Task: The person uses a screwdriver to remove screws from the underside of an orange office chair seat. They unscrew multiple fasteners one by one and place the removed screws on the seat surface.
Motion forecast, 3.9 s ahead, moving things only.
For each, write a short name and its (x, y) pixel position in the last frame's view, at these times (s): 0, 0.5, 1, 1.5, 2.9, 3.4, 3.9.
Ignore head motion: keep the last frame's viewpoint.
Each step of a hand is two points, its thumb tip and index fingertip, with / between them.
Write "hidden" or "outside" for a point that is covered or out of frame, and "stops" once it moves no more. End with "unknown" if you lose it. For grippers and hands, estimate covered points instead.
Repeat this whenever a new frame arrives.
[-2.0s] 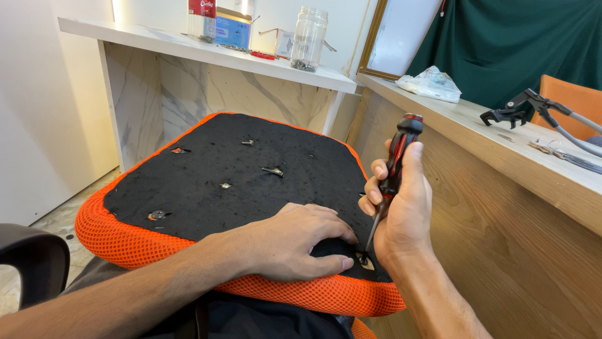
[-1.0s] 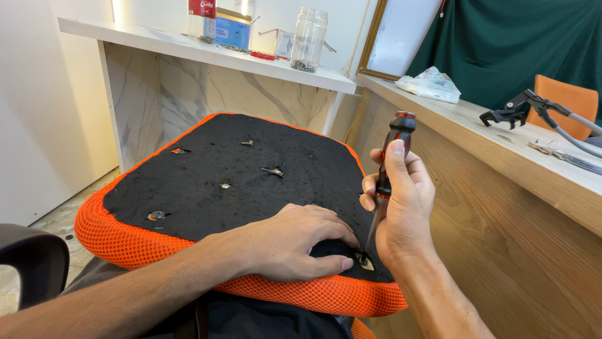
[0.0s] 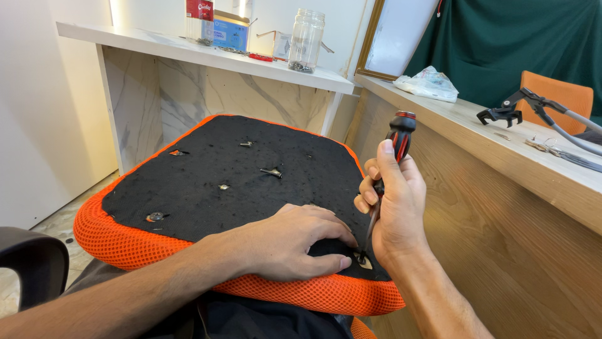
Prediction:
left hand: (344, 266)/(349, 248) (345, 266)/(349, 249) (345, 266)/(349, 248) (345, 266)/(350, 248) (344, 264)/(347, 233) (344, 264)/(348, 239) (344, 264)/(346, 240)
right hand: (400, 142)/(376, 153) (398, 142)/(367, 151) (414, 140)/(367, 140) (418, 138)/(367, 140) (416, 136)/(371, 137) (399, 140)/(378, 133) (404, 136)/(369, 138)

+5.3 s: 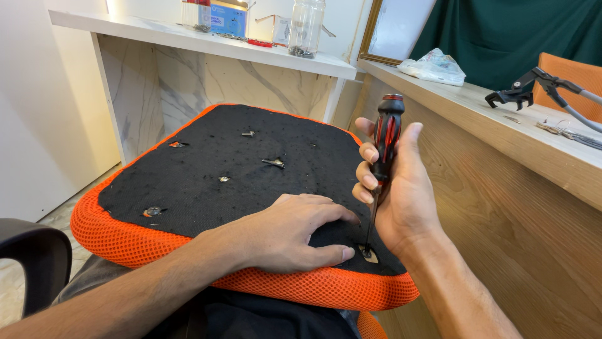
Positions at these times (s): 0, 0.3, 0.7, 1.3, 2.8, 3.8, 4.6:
right hand: (415, 122)/(366, 129) (404, 122)/(373, 135) (398, 123)/(368, 133) (410, 121)/(366, 126) (390, 124)/(369, 134) (361, 146)/(357, 127) (391, 127)/(368, 128)

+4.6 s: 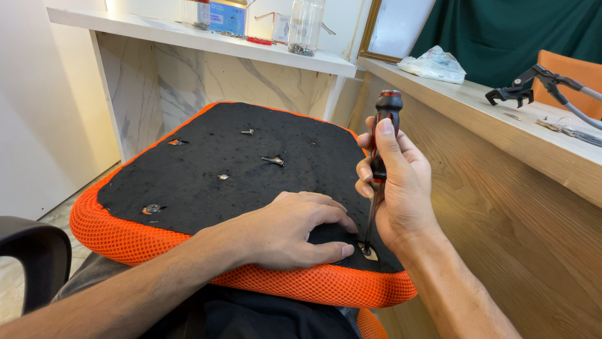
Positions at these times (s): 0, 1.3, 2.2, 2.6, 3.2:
black and red screwdriver: (379, 166) (379, 166) (373, 164) (373, 164) (393, 168)
right hand: (391, 124)/(368, 126) (398, 124)/(375, 135) (375, 126)/(361, 138) (393, 124)/(360, 137) (402, 125)/(383, 134)

